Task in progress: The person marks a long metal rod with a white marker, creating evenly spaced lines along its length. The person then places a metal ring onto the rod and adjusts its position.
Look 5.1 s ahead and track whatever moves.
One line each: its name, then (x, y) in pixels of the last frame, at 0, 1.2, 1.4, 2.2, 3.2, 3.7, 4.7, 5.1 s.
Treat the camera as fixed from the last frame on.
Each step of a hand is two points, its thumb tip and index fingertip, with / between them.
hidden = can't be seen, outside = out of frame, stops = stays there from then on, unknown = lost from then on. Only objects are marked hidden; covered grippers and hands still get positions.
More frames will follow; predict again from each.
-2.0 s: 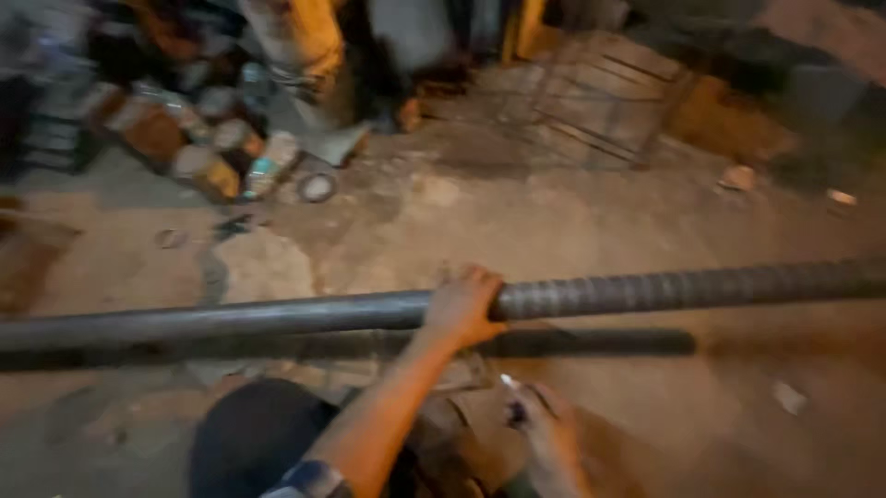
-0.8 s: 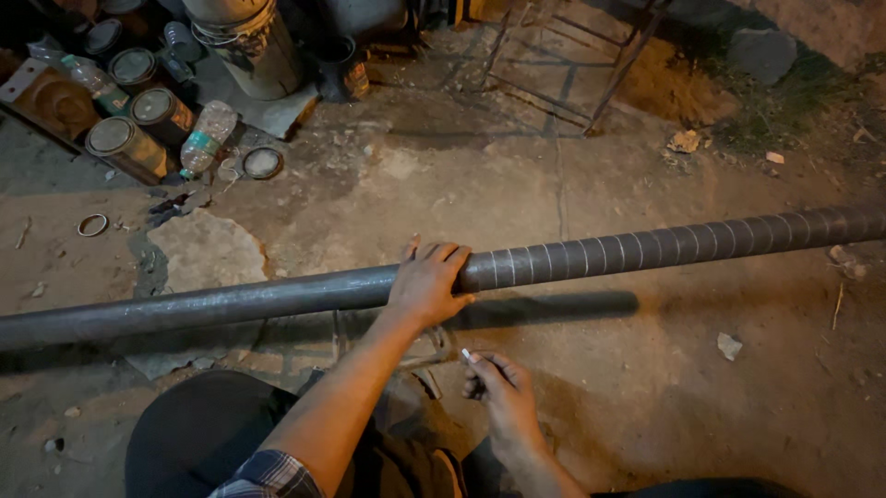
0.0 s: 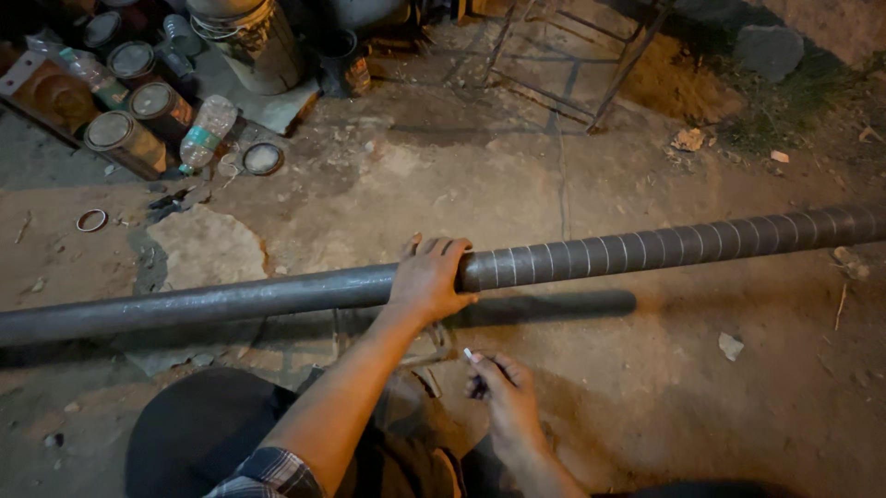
long metal rod with white lines: (473, 271) (486, 267) (485, 267) (485, 268) (486, 277) (487, 276) (451, 278) (454, 289)
small white chalk marker: (469, 354) (476, 351) (476, 350) (472, 351) (473, 362) (475, 362) (445, 372) (443, 391)
left hand: (474, 300)/(467, 244) (482, 302)/(478, 245) (485, 296)/(479, 246) (483, 296)/(475, 248) (485, 309)/(476, 257) (486, 305)/(476, 255) (450, 314)/(441, 254) (447, 327)/(440, 264)
right hand: (477, 357)/(469, 362) (485, 354)/(476, 356) (485, 353)/(476, 356) (482, 355)/(472, 357) (483, 366)/(473, 368) (484, 365)/(476, 366) (458, 376)/(450, 373) (455, 398)/(445, 396)

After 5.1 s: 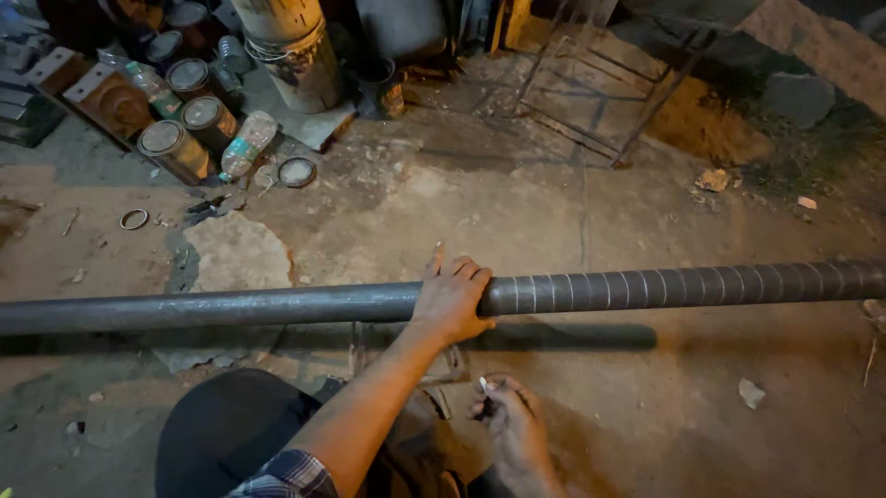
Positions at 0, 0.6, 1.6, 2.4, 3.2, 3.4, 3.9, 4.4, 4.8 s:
small white chalk marker: (485, 383) (507, 376) (495, 379) (492, 378) (491, 378) (490, 380) (491, 380) (500, 375) (502, 374)
left hand: (492, 328)/(487, 274) (495, 327)/(493, 274) (497, 324)/(494, 274) (497, 325)/(493, 274) (497, 325)/(493, 274) (496, 326)/(492, 276) (501, 325)/(494, 274) (511, 318)/(502, 268) (514, 318)/(505, 267)
right hand: (495, 390)/(487, 388) (519, 379)/(501, 366) (505, 384)/(496, 380) (501, 384)/(494, 380) (501, 384)/(494, 379) (500, 384)/(494, 381) (499, 382)/(493, 380) (511, 378)/(504, 374) (514, 378)/(506, 375)

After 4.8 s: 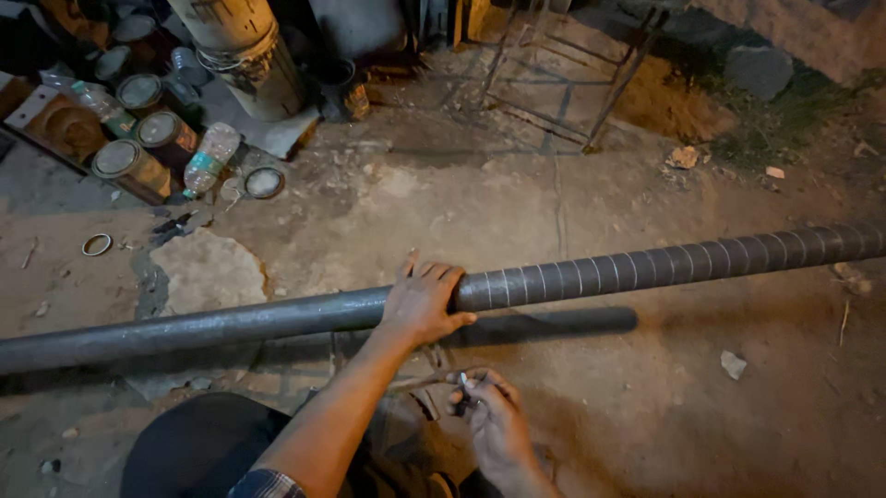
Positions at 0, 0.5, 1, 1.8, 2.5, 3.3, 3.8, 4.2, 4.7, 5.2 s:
long metal rod with white lines: (471, 292) (466, 302) (465, 316) (476, 297) (476, 300) (469, 296) (465, 295) (470, 309) (457, 295) (470, 289)
small white chalk marker: (464, 379) (457, 387) (453, 408) (464, 387) (468, 393) (466, 387) (473, 378) (488, 392) (744, 393) (711, 373)
left hand: (473, 321)/(461, 272) (459, 330)/(457, 279) (457, 345)/(455, 292) (469, 325)/(462, 276) (455, 334)/(452, 281) (447, 325)/(443, 278) (443, 328)/(443, 279) (303, 328)/(307, 258) (186, 384)/(193, 310) (247, 387)/(233, 353)
right hand: (475, 382)/(468, 380) (467, 390)/(460, 388) (462, 411)/(458, 408) (474, 388)/(469, 385) (477, 395)/(472, 391) (477, 389)/(470, 385) (483, 381)/(478, 380) (499, 396)/(492, 396) (710, 395)/(694, 390) (719, 386)/(710, 374)

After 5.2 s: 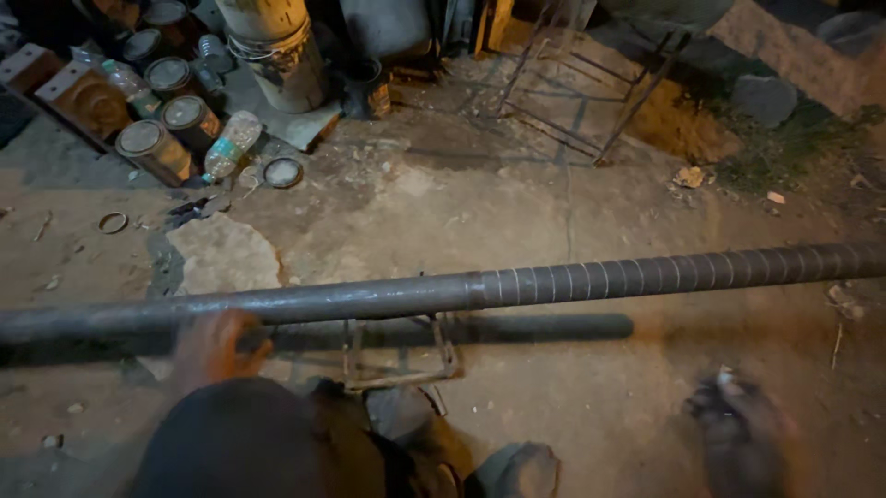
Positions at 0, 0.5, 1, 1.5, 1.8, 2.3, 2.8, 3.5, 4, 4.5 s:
small white chalk marker: (724, 376) (637, 405) outside (804, 479) (615, 273) (535, 241) (542, 268) (620, 210) hidden hidden
left hand: (272, 360)/(261, 327) outside/(378, 483) outside outside (351, 463)/(346, 447) (367, 411)/(358, 406) (344, 415)/(336, 415) (490, 262)/(497, 232) (471, 291)/(484, 260) (471, 281)/(483, 261)
right hand: (732, 388)/(723, 377) (648, 414)/(639, 406) outside (816, 493)/(804, 488) (613, 275)/(610, 264) (541, 240)/(539, 233) (547, 271)/(547, 262) (621, 220)/(609, 207) (568, 300)/(560, 255) (550, 286)/(557, 254)

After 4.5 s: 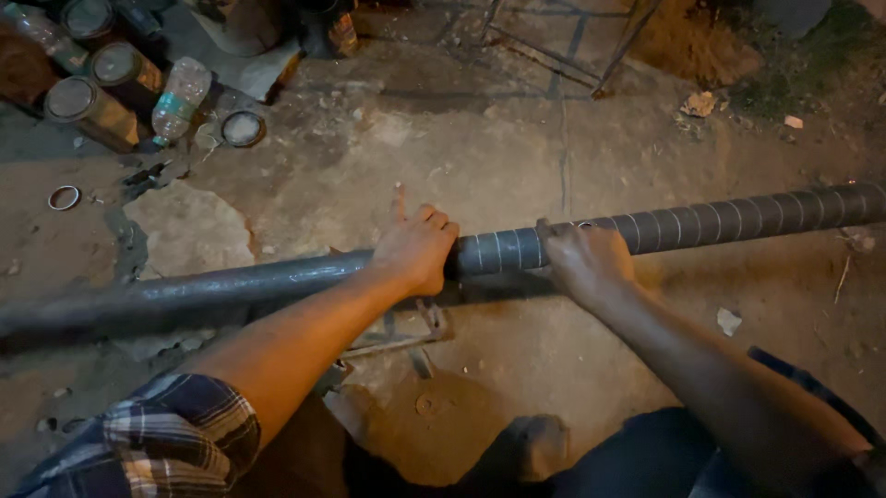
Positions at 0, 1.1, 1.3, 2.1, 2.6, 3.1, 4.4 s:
left hand: (431, 266)/(447, 239) (439, 270)/(447, 247) (445, 273)/(445, 248) (441, 265)/(452, 248) (446, 277)/(451, 254) (440, 267)/(450, 256) (444, 279)/(452, 245)
right hand: (533, 263)/(540, 223) (533, 270)/(546, 235) (532, 269)/(547, 233) (559, 256)/(552, 235) (557, 257)/(550, 238) (556, 254)/(550, 238) (554, 266)/(551, 241)

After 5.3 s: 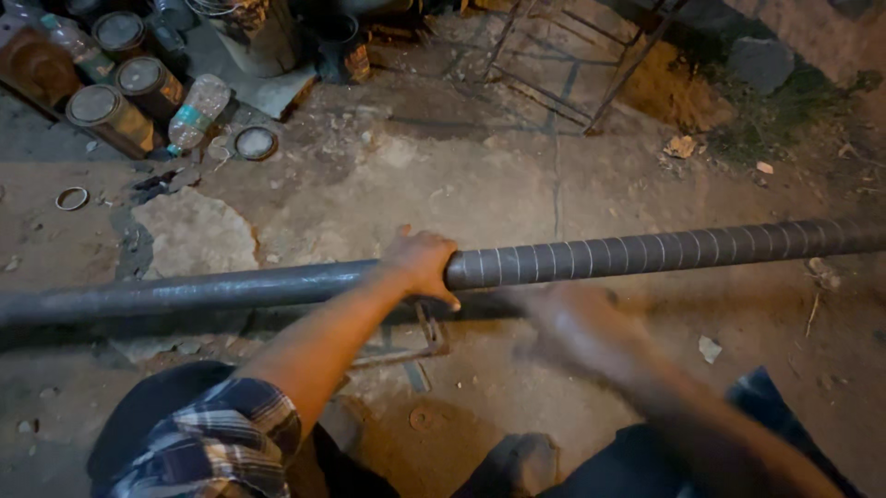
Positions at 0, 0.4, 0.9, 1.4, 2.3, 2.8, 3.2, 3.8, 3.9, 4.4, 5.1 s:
left hand: (453, 310)/(452, 258) (440, 297)/(445, 262) stops
right hand: (519, 352)/(492, 284) (484, 450)/(481, 446) (481, 432)/(480, 428) (486, 432)/(488, 427) (490, 431)/(491, 420) (489, 430)/(491, 422) (486, 428)/(488, 421) (481, 430)/(488, 422) (481, 429)/(488, 421) (483, 427)/(488, 421) (483, 429)/(480, 417)

